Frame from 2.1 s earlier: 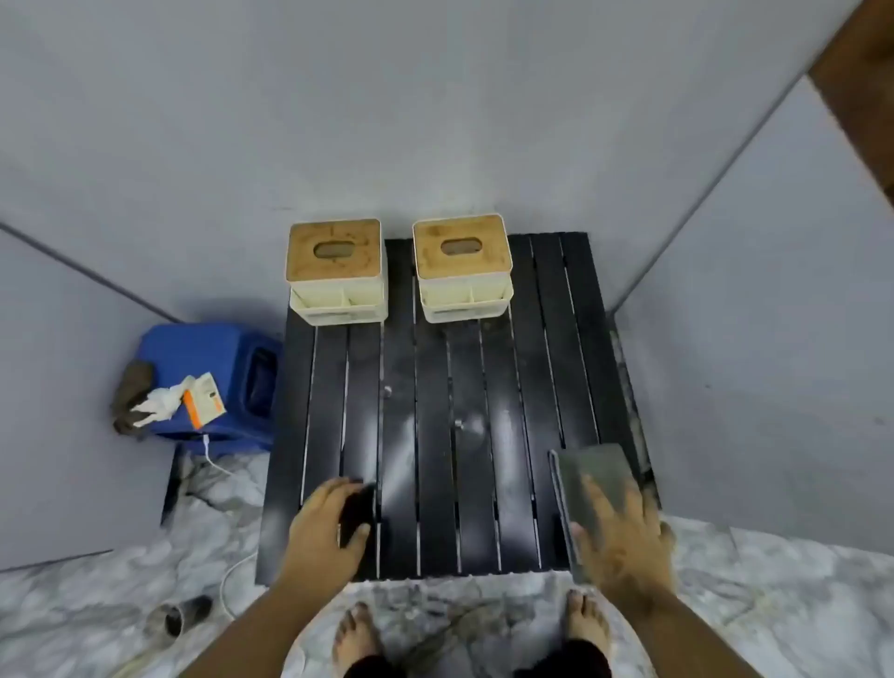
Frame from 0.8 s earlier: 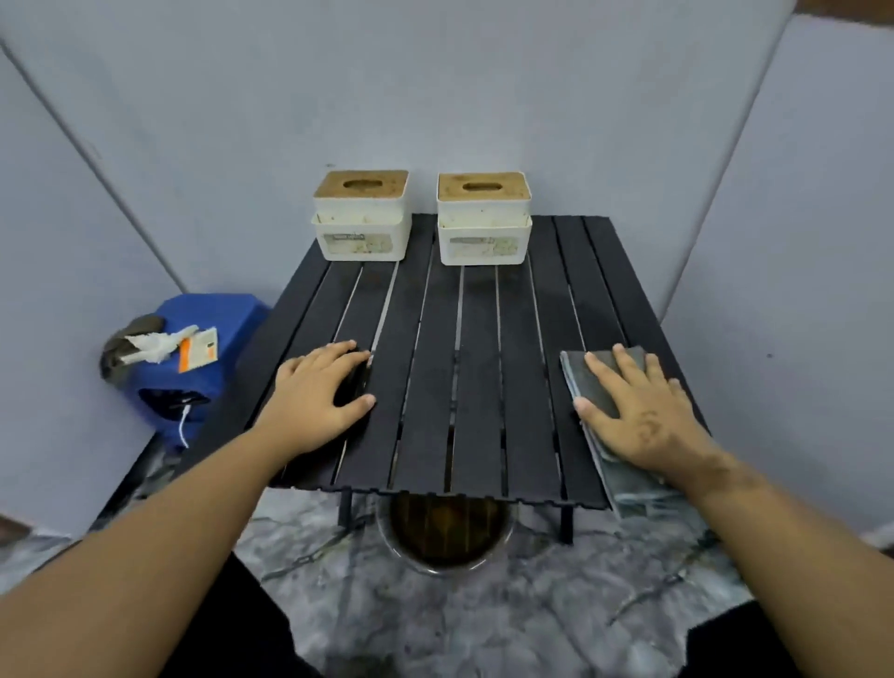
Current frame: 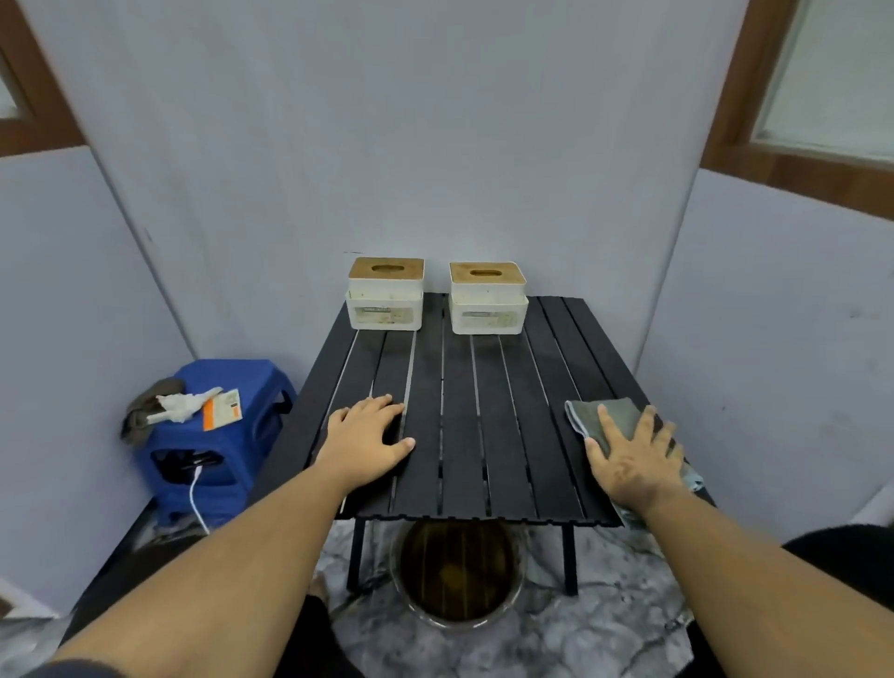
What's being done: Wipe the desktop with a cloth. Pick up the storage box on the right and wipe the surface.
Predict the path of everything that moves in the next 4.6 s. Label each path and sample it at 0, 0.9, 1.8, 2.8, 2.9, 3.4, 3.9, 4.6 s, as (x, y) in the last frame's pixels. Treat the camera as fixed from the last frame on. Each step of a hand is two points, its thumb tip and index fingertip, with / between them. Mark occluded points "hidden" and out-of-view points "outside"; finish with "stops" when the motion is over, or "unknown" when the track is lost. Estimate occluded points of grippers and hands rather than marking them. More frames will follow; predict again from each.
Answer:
grey-blue cloth: (622, 440) (603, 417) (528, 316) (539, 420) (537, 425) (564, 413) (537, 388) (524, 386)
white storage box with wooden lid: (487, 298) (487, 298) (484, 298) (478, 401) stops
left hand: (413, 436)/(403, 401) (439, 368)/(434, 343) (473, 315)/(462, 283) (453, 437)/(440, 390) (449, 444)/(437, 395) (450, 442)/(435, 387) (452, 440)/(441, 384) (440, 440)/(441, 429)
right hand: (590, 441)/(605, 407) (559, 379)/(565, 375) (503, 317)/(520, 275) (507, 443)/(531, 357) (507, 446)/(527, 360) (522, 381)/(513, 374) (505, 387)/(495, 374) (510, 394)/(493, 371)

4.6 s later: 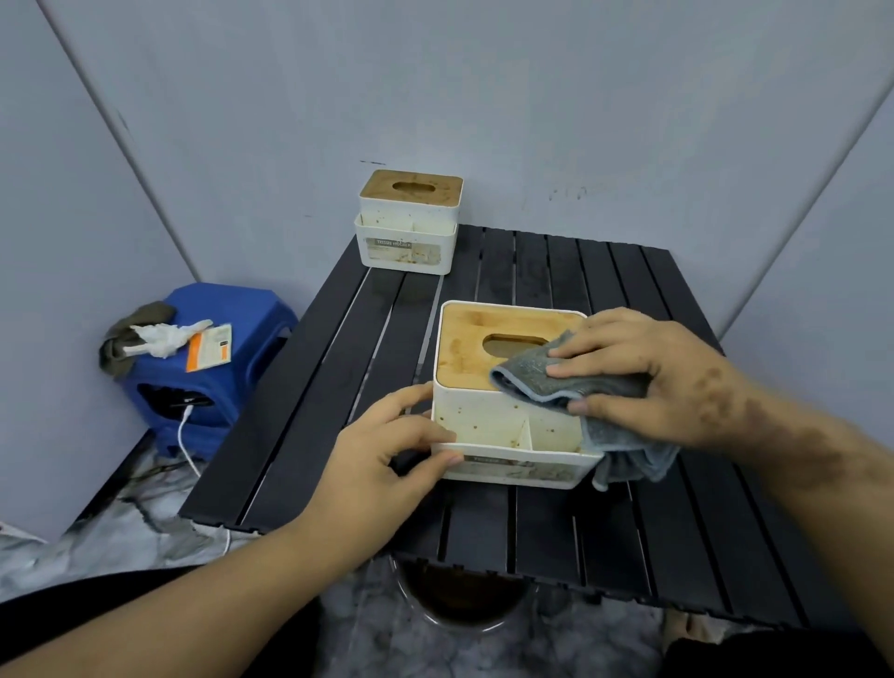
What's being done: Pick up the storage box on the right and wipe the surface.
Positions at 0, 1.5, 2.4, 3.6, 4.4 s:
grey-blue cloth: (594, 398) (545, 394) (533, 382) (557, 407) (554, 409)
white storage box with wooden lid: (511, 396) (499, 393) (520, 407) (534, 430) (530, 430)
left hand: (453, 454)/(456, 443) (461, 459)/(453, 455) (464, 460)/(455, 459) (473, 465)/(456, 471) (477, 462)/(458, 464)
right hand: (569, 407)/(546, 365) (519, 308)/(507, 319) (533, 314)/(506, 305) (583, 359)/(544, 335) (559, 368)/(525, 339)

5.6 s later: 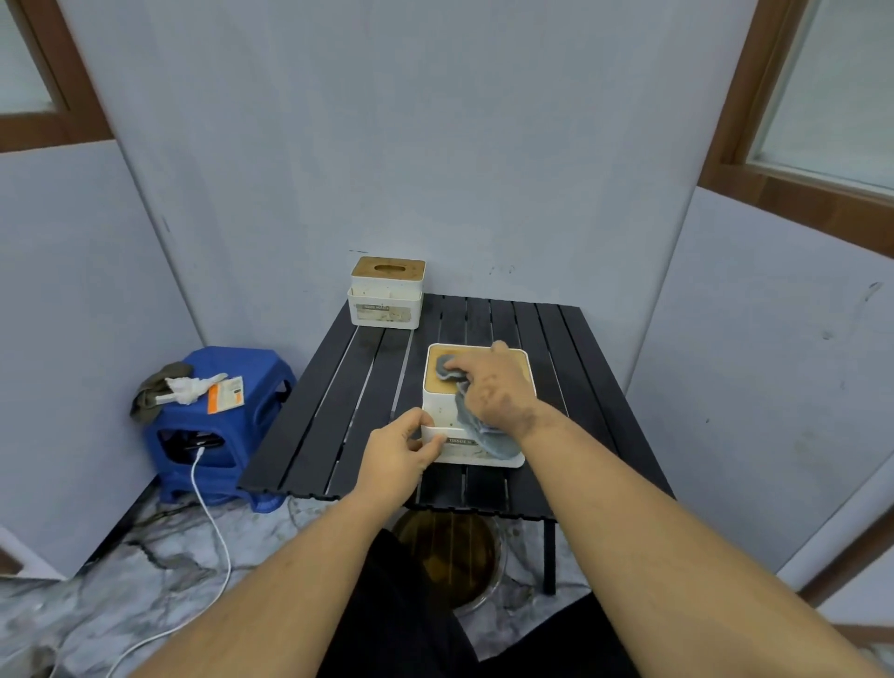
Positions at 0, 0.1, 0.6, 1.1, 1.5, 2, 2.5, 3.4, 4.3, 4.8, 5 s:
grey-blue cloth: (474, 412) (470, 407) (466, 408) (450, 402) (445, 405) (450, 396) (436, 392) (477, 394) (467, 415) (534, 460) (559, 469)
white storage box with wooden lid: (475, 405) (472, 403) (476, 403) (475, 401) (474, 401) (481, 404) (482, 402) (469, 400) (477, 427) stops
left hand: (443, 438)/(430, 443) (442, 437)/(431, 442) (446, 436)/(435, 443) (448, 433)/(435, 441) (447, 433)/(438, 441) (453, 435)/(440, 443) (453, 434)/(446, 440) (454, 433)/(444, 439) (443, 465)/(432, 470) stops
right hand: (470, 373)/(440, 370) (471, 365)/(441, 359) (468, 372)/(444, 359) (451, 368)/(424, 360) (441, 367)/(420, 368) (466, 405)/(444, 388) (447, 388)/(437, 384) (484, 398)/(462, 382) (473, 379)/(445, 373) (548, 456)/(539, 422) (570, 460)/(562, 429)

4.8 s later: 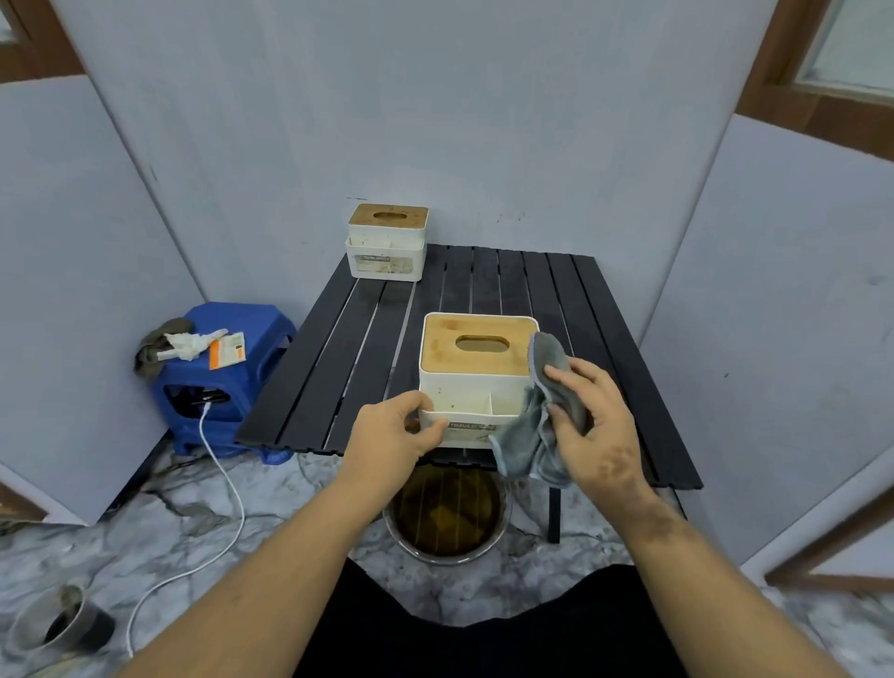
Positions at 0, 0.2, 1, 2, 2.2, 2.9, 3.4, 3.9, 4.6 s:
grey-blue cloth: (539, 415) (565, 424) (565, 438) (549, 408) (548, 401) (530, 443) (540, 434) (545, 396) (535, 348)
white storage box with wooden lid: (476, 380) (482, 381) (483, 382) (467, 350) (472, 345) (483, 362) (471, 362) stops
left hand: (442, 423)/(432, 427) (441, 423)/(433, 425) (433, 423)/(434, 397) (423, 315)/(426, 298) (432, 310)/(434, 287) (472, 285)/(475, 277) (449, 385)/(450, 348) (443, 385)/(449, 351) (447, 381)/(459, 347)
right hand: (554, 411)/(545, 375) (577, 415)/(570, 382) (576, 425)/(560, 392) (543, 386)/(542, 333) (540, 381)/(546, 331) (518, 416)/(538, 374) (531, 404)/(544, 358) (518, 348)/(496, 329) (494, 321)/(510, 283)

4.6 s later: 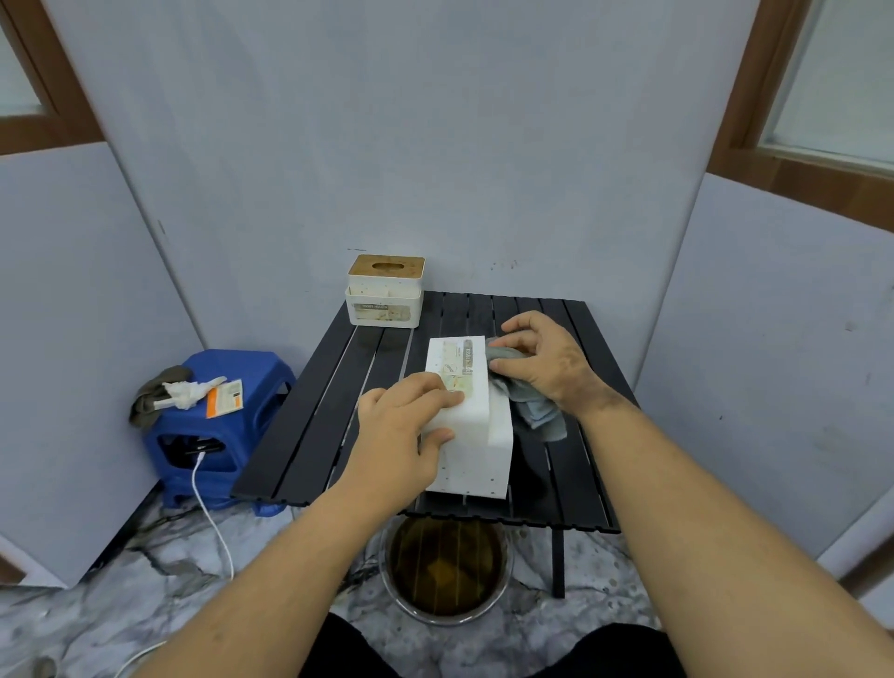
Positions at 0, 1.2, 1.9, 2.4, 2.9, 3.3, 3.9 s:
grey-blue cloth: (531, 397) (501, 374) (530, 402) (525, 433) (516, 428) (529, 422) (537, 400)
right hand: (491, 371)/(505, 334) (468, 370)/(482, 349) (521, 399)/(506, 385) (501, 419)/(490, 396) (490, 414)/(506, 384) (509, 415)/(521, 391) (524, 382)/(536, 359)

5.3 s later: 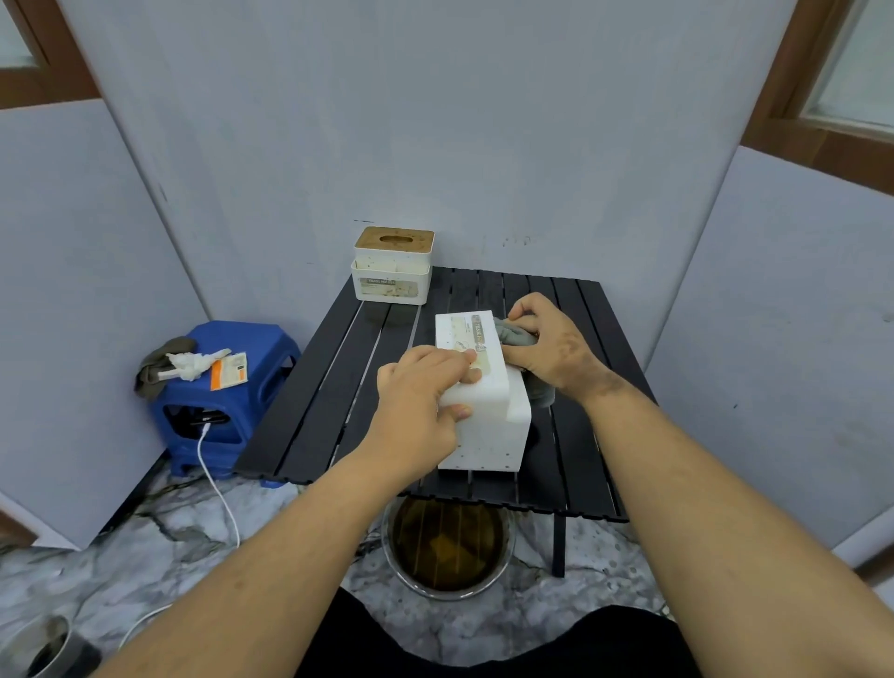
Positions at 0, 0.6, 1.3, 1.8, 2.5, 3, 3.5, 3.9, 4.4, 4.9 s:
grey-blue cloth: (522, 352) (552, 391) (540, 474) (502, 365) (524, 379) (487, 347) (452, 337) (457, 331) (496, 319) (508, 331)
white storage box with wooden lid: (481, 391) (482, 393) (483, 390) (477, 393) (477, 394) (467, 393) (465, 402) (469, 402) (477, 394) (475, 394)
left hand: (458, 413)/(470, 380) (460, 409)/(471, 378) (462, 411)/(474, 367) (472, 408)/(448, 378) (511, 402)/(443, 375) (483, 400)/(430, 378) (478, 403)/(428, 372) (481, 403)/(432, 371) stops
right hand: (487, 354)/(514, 325) (528, 382)/(543, 355) (546, 479)/(541, 451) (510, 362)/(483, 336) (503, 366)/(499, 355) (464, 345)/(459, 332) (439, 341)/(436, 336) (443, 328)/(440, 323) (483, 307)/(477, 298) (509, 326)/(502, 316)

